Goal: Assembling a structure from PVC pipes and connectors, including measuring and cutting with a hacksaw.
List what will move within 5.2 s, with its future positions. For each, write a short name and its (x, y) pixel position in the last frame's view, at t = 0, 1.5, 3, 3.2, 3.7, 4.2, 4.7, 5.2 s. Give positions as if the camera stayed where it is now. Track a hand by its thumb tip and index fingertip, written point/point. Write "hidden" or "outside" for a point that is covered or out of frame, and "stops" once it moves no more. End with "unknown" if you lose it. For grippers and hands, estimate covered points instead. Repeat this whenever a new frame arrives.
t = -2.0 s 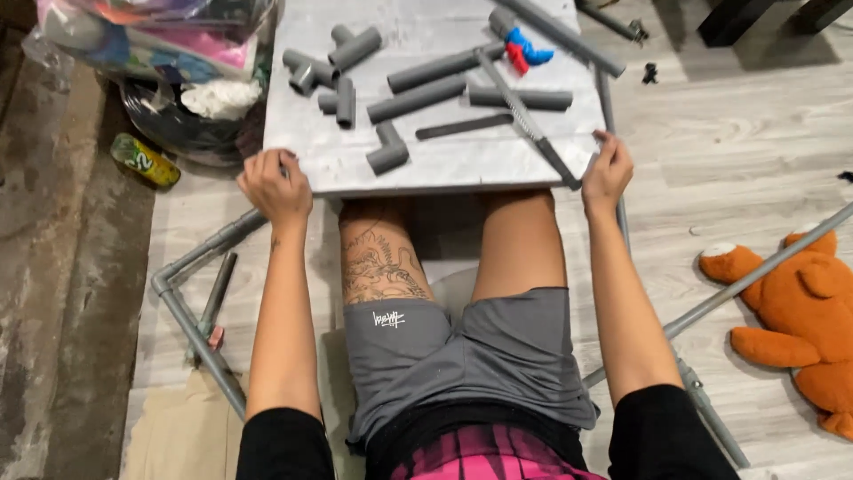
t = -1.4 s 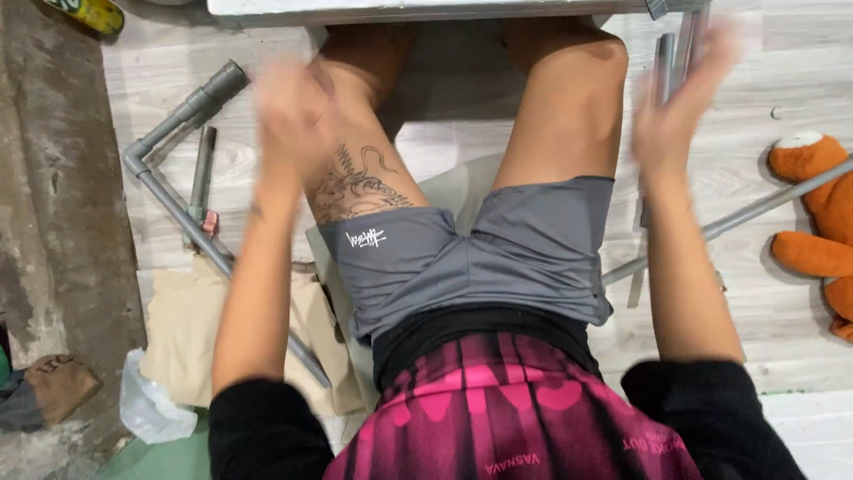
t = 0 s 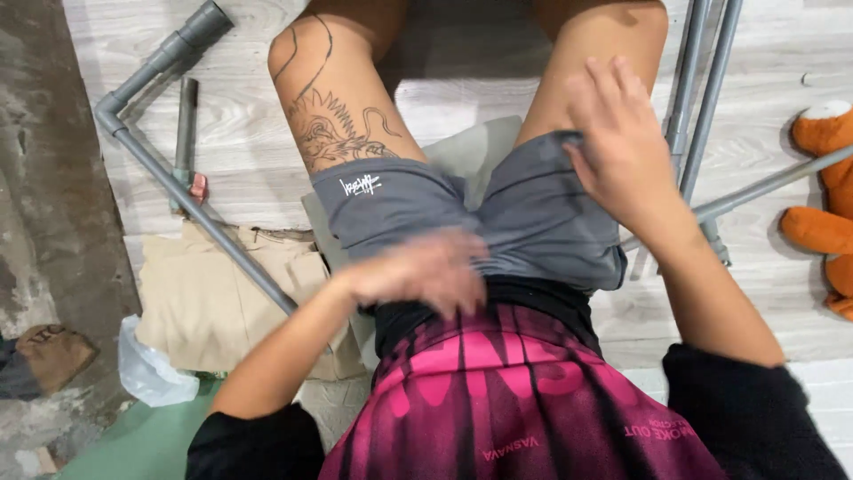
flat black sanding file: outside outside outside outside outside outside (706, 1) outside
left hand: (427, 225)/(423, 203) outside outside outside outside outside outside outside
right hand: (560, 153)/(547, 111) (705, 72)/(740, 23) outside outside/(579, 18) outside outside/(613, 7) (688, 83)/(646, 82) outside

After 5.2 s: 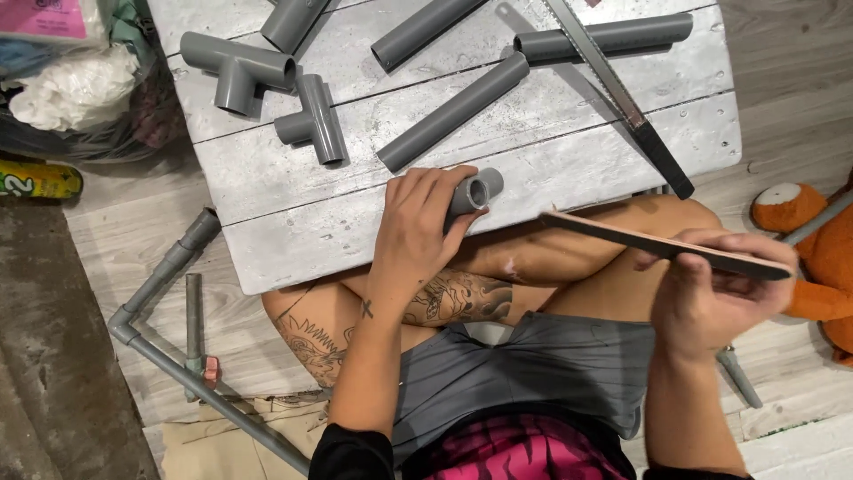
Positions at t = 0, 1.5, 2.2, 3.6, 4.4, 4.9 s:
gray PVC elbow connector: (475, 192) (479, 180) (474, 180) (457, 199) (460, 202) (452, 205)
flat black sanding file: (666, 245) (482, 180) (493, 160) (482, 161) (476, 172) (486, 181)
left hand: (479, 211)/(470, 171) (467, 206)/(461, 180) (461, 206)/(459, 185) (479, 210)/(466, 191) (482, 211)/(470, 180) (470, 220)/(456, 196)
right hand: (685, 252)/(721, 245) (499, 261)/(480, 219) (505, 253)/(484, 209) (513, 242)/(482, 205) (524, 237)/(498, 211) (514, 251)/(492, 215)

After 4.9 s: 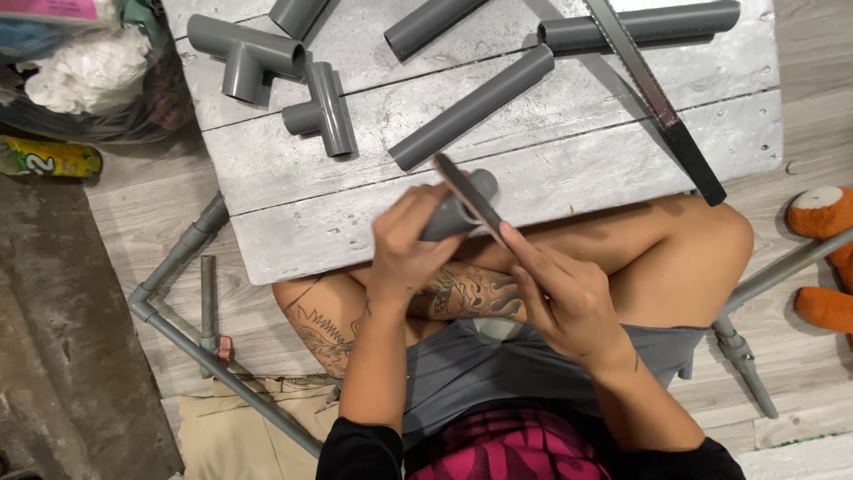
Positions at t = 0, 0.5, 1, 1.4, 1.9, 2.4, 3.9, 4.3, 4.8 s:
gray PVC elbow connector: (457, 207) (445, 205) (451, 207) (472, 212) (473, 221) (460, 213) (467, 213) (439, 206) (432, 216)
flat black sanding file: (480, 209) (464, 201) (458, 202) (469, 180) (502, 192) (466, 214) (460, 190) (445, 197) (446, 224)
left hand: (475, 223)/(462, 198) (469, 220)/(457, 199) (476, 222)/(465, 205) (485, 228)/(471, 211) (481, 226)/(474, 191) (478, 221)/(459, 194) (473, 224)/(461, 190) (456, 217)/(445, 198) (459, 225)/(443, 200)
right hand: (519, 260)/(497, 222) (503, 260)/(487, 224) (497, 264)/(483, 222) (506, 252)/(489, 209) (545, 243)/(524, 203) (515, 273)/(492, 238) (496, 262)/(486, 215) (493, 264)/(473, 227) (487, 283)/(463, 247)

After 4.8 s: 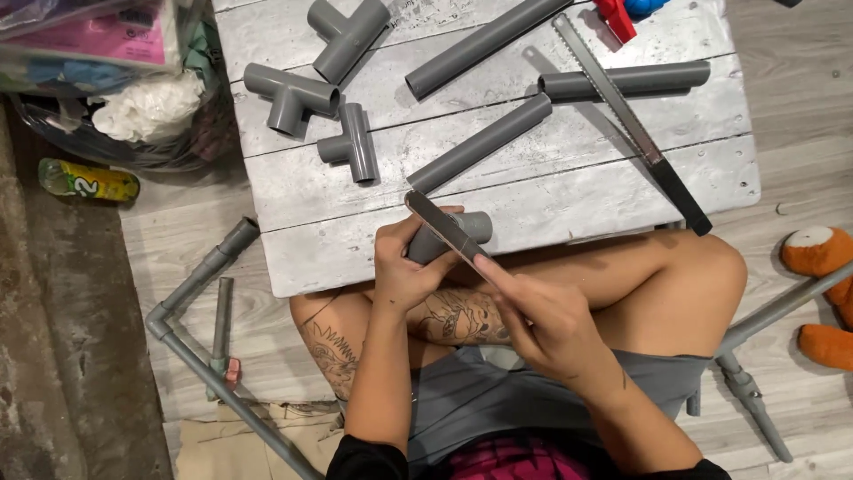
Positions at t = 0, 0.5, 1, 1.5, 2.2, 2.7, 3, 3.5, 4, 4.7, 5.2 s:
gray PVC elbow connector: (446, 236) (456, 245) (461, 249) (477, 257) (477, 258) (479, 255) (467, 252) (465, 249) (467, 247) (474, 253) (454, 247)
flat black sanding file: (460, 240) (482, 238) (485, 229) (507, 234) (493, 209) (491, 204) (479, 199) (475, 197) (472, 192) (476, 195) (477, 220)
left hand: (470, 245)/(456, 222) (481, 261)/(456, 219) (481, 261)/(471, 228) (494, 267)/(494, 241) (497, 268)/(497, 240) (495, 269)/(495, 238) (489, 264)/(487, 229) (492, 266)/(488, 230) (494, 263)/(485, 234) (491, 267)/(487, 231) (479, 263)/(463, 221)
right hand: (495, 293)/(474, 259) (526, 289)/(506, 258) (524, 279)/(504, 243) (539, 287)/(521, 248) (528, 268)/(511, 230) (525, 268)/(506, 232) (518, 264)/(497, 224) (517, 266)/(496, 225) (515, 265)/(493, 224) (513, 264)/(492, 225) (525, 275)/(498, 235)

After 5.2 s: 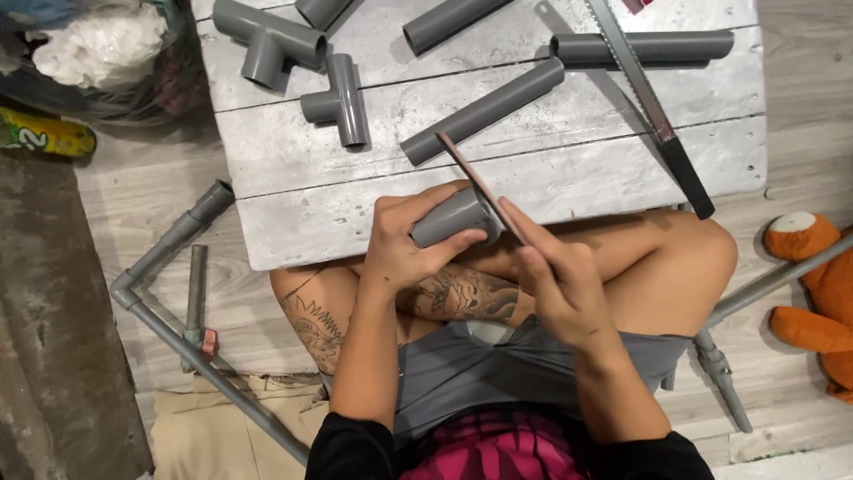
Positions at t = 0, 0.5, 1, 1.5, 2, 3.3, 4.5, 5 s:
gray PVC elbow connector: (456, 219) (470, 228) (458, 219) (474, 223) (456, 221) (448, 213) (487, 227) (489, 233)
flat black sanding file: (482, 191) (485, 193) (485, 192) (484, 173) (484, 193) (474, 181) (488, 155) (494, 169)
left hand: (482, 237)/(467, 191) (495, 243)/(481, 225) (489, 237)/(486, 201) (494, 242)/(493, 202) (484, 238)/(472, 192) (484, 233)/(469, 198) (503, 246)/(504, 207) (506, 248)/(505, 204)
right hand: (530, 251)/(504, 208) (523, 264)/(505, 218) (513, 249)/(494, 205) (520, 239)/(498, 194) (532, 247)/(504, 210) (505, 250)/(486, 199) (517, 229)/(498, 183) (529, 230)/(508, 187)

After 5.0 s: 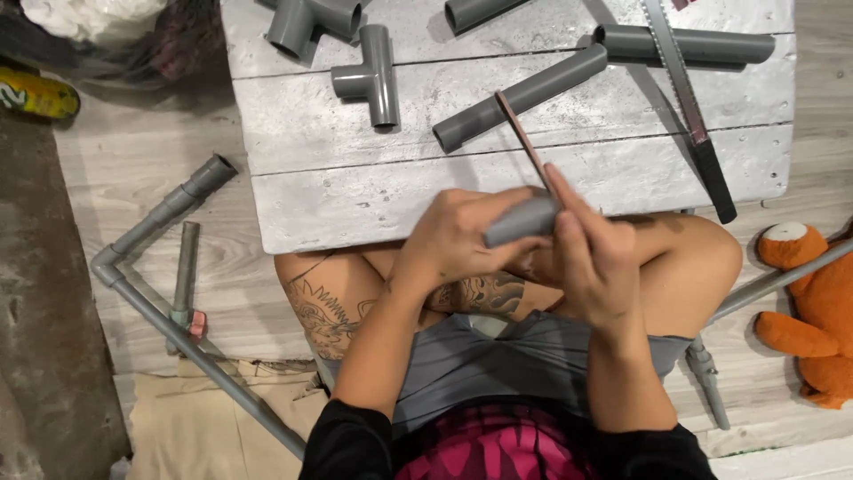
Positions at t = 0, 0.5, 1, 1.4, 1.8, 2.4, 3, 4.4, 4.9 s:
gray PVC elbow connector: (521, 221) (516, 218) (489, 210) (494, 197) (493, 200) (503, 195) (509, 191) (557, 139) (554, 142)
flat black sanding file: (532, 155) (527, 157) (565, 178) (531, 203) (498, 195) (490, 178) (497, 189) (533, 139) (533, 154)
left hand: (538, 238)/(540, 192) (534, 237)/(532, 200) (517, 232)/(505, 181) (492, 219)/(476, 182) (503, 225)/(476, 190) (511, 226)/(488, 190) (517, 211)/(521, 157) (532, 174)/(538, 160) (527, 178)/(538, 163)
right hand: (564, 220)/(545, 174) (569, 227)/(547, 180) (604, 246)/(585, 196) (560, 262)/(549, 208) (531, 263)/(521, 215) (516, 254)/(506, 202) (515, 257)/(510, 205) (539, 221)/(548, 168) (543, 236)/(549, 176)

